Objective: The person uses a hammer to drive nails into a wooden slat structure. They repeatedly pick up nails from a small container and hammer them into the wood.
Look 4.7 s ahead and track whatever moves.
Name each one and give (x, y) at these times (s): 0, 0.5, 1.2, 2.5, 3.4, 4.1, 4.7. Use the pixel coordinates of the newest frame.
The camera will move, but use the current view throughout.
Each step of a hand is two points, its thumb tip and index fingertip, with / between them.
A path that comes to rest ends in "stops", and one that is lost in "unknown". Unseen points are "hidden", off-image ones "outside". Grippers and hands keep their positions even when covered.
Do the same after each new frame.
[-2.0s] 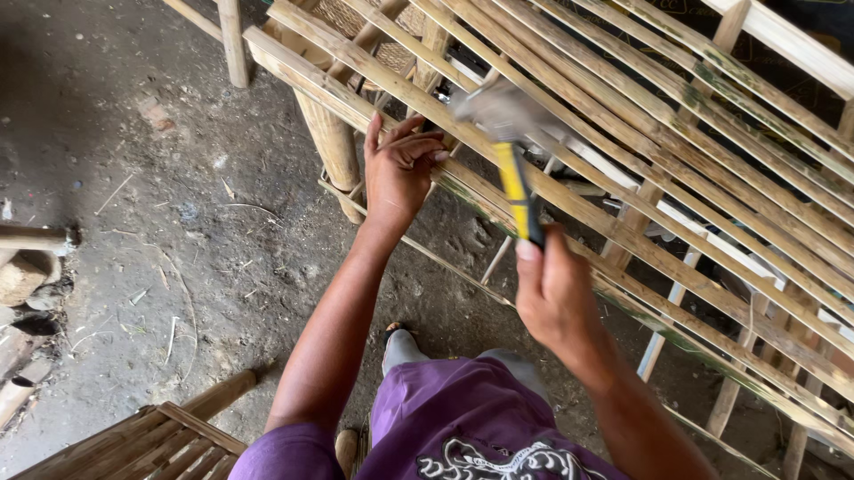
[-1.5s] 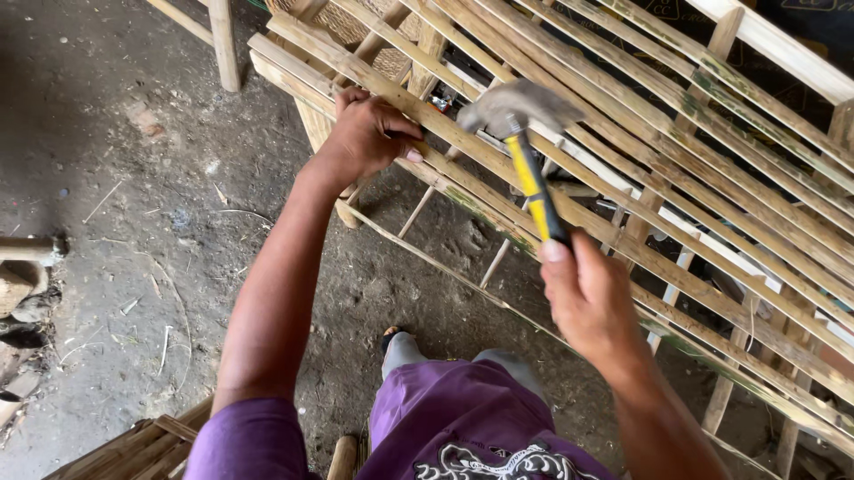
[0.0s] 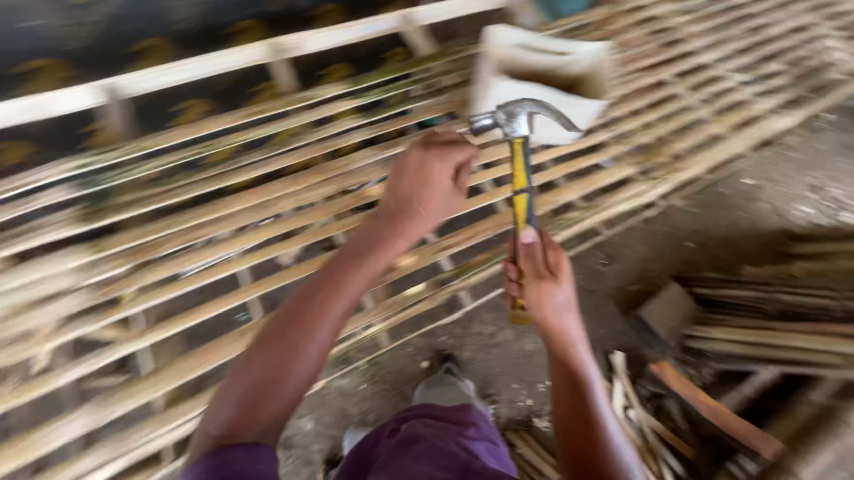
claw hammer with yellow and black handle: (520, 180) (563, 148) (409, 194) (77, 434) (78, 446) (261, 293) (633, 194)
left hand: (464, 161)/(473, 162) (465, 141)/(465, 143) (302, 192)/(305, 182) (57, 446)/(53, 442) (32, 459)/(46, 457) (132, 402)/(119, 387) (566, 146)/(571, 143)
right hand: (528, 230)/(512, 251) (557, 188)/(540, 208) (436, 245)/(429, 269) (150, 454)/(191, 436) (115, 471)/(160, 465) (313, 330)/(328, 350) (622, 240)/(601, 261)

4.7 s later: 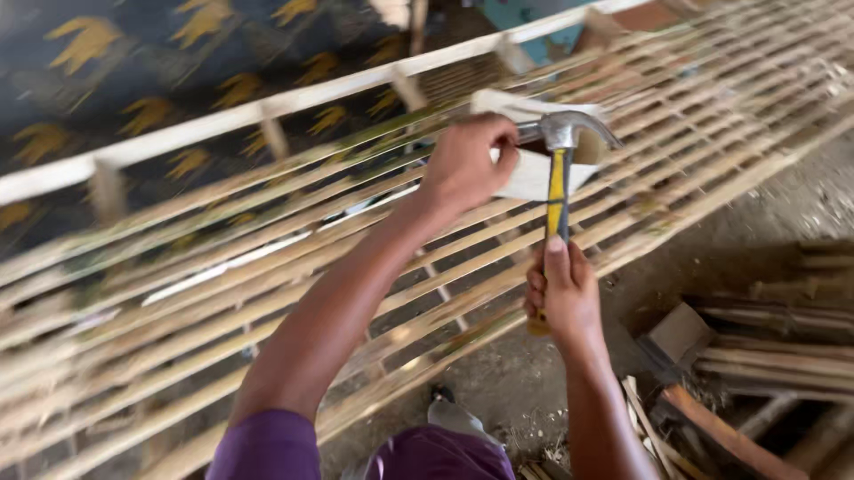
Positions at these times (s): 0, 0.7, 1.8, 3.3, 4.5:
claw hammer with yellow and black handle: (558, 191) (570, 155) (186, 405) outside (206, 379)
left hand: (496, 151)/(501, 148) (492, 170)/(492, 163) outside/(74, 473) outside (103, 464)/(50, 460)
right hand: (552, 236)/(537, 259) (566, 193)/(550, 218) (258, 419)/(282, 430) outside (258, 425)/(276, 441)

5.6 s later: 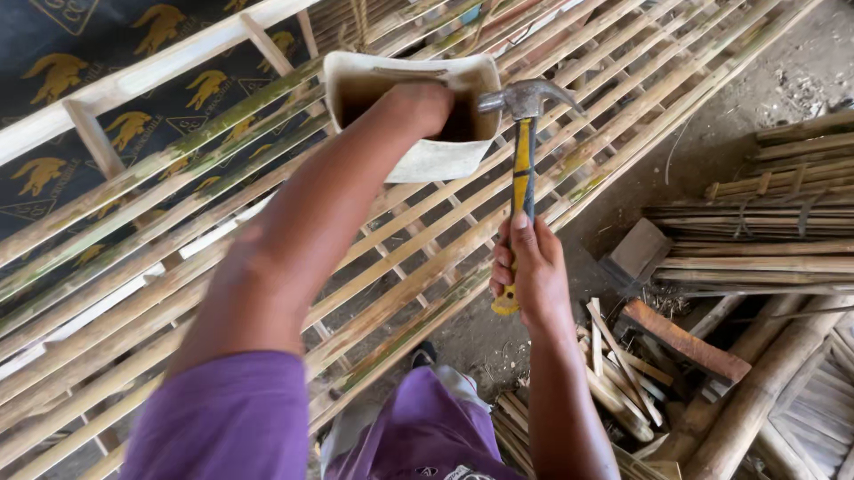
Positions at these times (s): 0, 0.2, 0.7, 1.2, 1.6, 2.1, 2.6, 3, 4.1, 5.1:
claw hammer with yellow and black handle: (523, 167) (522, 168) (511, 171) (499, 164) (454, 233) (445, 267) (444, 264) (447, 261) (436, 253) (514, 157)
left hand: (434, 112)/(440, 112) (420, 128)/(423, 127) (428, 122)/(426, 112) (402, 113)/(400, 114) (355, 184)/(366, 177) (369, 268)/(366, 264) (368, 277)/(358, 264) (356, 287)/(349, 270) (362, 279)/(348, 263) (418, 127)/(405, 122)
right hand: (520, 217)/(505, 239) (521, 217)/(506, 236) (512, 216)/(504, 238) (503, 208)/(494, 229) (489, 277)/(495, 290) (489, 307)/(505, 317) (486, 308)/(505, 317) (494, 311)/(508, 320) (480, 290)/(500, 287) (532, 196)/(518, 220)

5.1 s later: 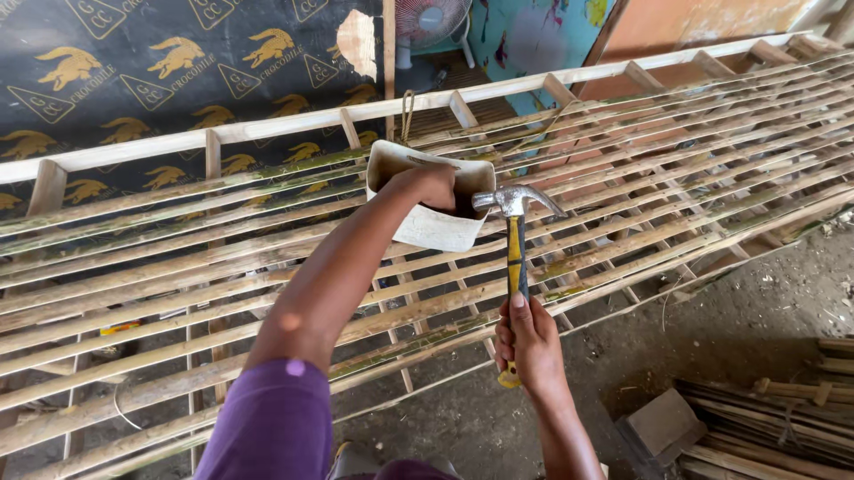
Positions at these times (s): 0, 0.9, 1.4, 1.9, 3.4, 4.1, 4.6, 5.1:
claw hammer with yellow and black handle: (515, 256) (286, 365) (277, 376) (307, 359) (455, 290) (460, 259) (452, 261) (308, 353)
left hand: (449, 206)/(439, 198) (208, 352)/(209, 348) (243, 357)/(235, 351) (234, 365)/(222, 349) (368, 241)/(373, 241) (405, 226)/(403, 227) (372, 214)/(377, 209) (122, 375)/(139, 390)
right hand: (521, 295)/(505, 313) (315, 401)/(346, 401) (272, 433)/(300, 426) (332, 405)/(358, 411) (461, 322)/(450, 346) (468, 302)/(457, 320) (461, 302)/(453, 325) (344, 393)/(353, 413)

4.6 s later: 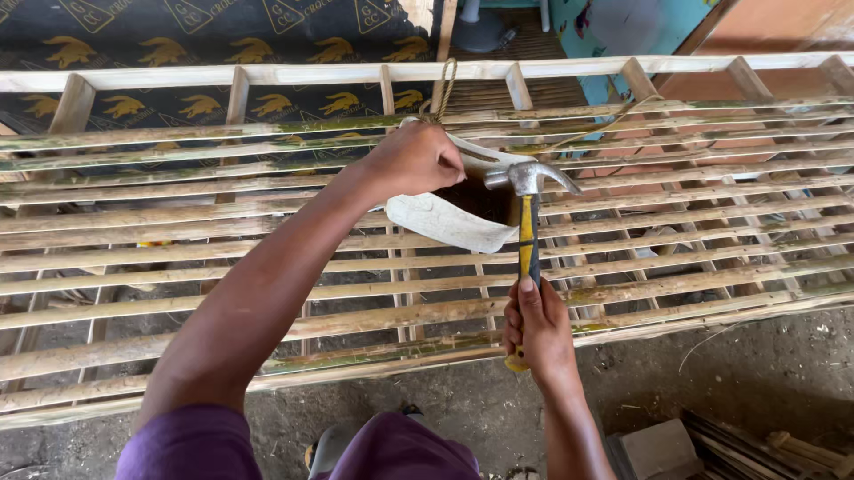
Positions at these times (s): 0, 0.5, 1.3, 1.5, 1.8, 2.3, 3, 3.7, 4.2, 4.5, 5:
claw hammer with yellow and black handle: (527, 236) (376, 295) (288, 354) (286, 346) (278, 346) (267, 349) (278, 338) (253, 338) (268, 334) (233, 344) (239, 326)
left hand: (456, 174)/(461, 170) (214, 279)/(224, 296) (187, 338)/(194, 325) (187, 316)/(202, 325) (192, 312)/(200, 317) (199, 320)/(205, 313) (216, 321)/(220, 318) (208, 329)/(212, 327) (185, 342)/(190, 327) (180, 342)/(190, 333) (182, 339)/(187, 326)
right hand: (529, 278)/(515, 299) (405, 340)/(407, 360) (315, 392)/(339, 390) (309, 387)/(335, 392) (304, 387)/(321, 403) (290, 393)/(309, 406) (305, 378)/(327, 387) (279, 382)/(300, 389) (301, 391)/(318, 397) (265, 383)/(286, 388) (247, 379)/(255, 382)

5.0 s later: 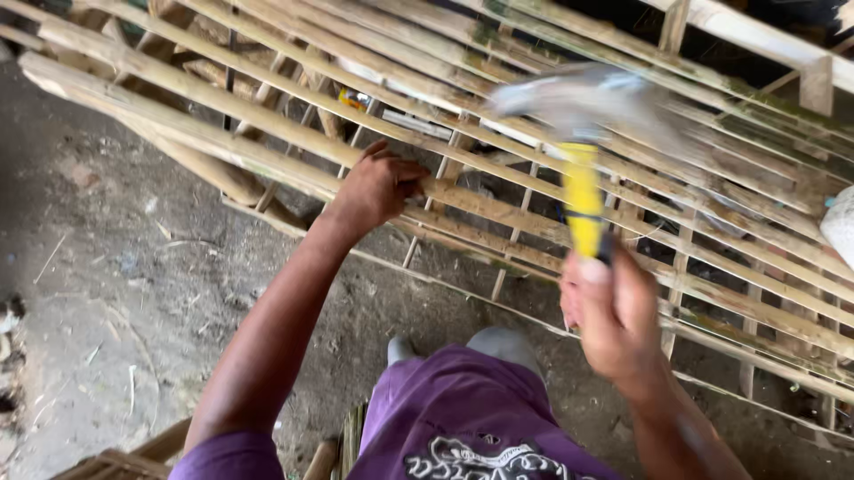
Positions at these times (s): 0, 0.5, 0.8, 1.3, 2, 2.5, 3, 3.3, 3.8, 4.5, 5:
claw hammer with yellow and black handle: (583, 200) (562, 207) (729, 270) outside outside (752, 255) (381, 243) (367, 232) (343, 230) (295, 201) (380, 217)
left hand: (422, 183)/(431, 174) (410, 154)/(420, 156) (581, 138)/(580, 136) (732, 223)/(722, 218) (769, 211)/(776, 206) (636, 151)/(624, 161) (243, 190)/(241, 174) (304, 197)/(304, 191) (282, 187)/(282, 174) (251, 179)/(254, 174) (253, 164)/(262, 159)
right hand: (574, 255)/(558, 260) (580, 275)/(574, 292) (715, 322)/(676, 329) (824, 355)/(771, 352) (850, 343)/(794, 343) (729, 317)/(685, 320) (409, 296)/(423, 302) (391, 287)/(404, 302) (354, 282)/(373, 289) (307, 240)/(340, 253) (397, 284)/(405, 299)

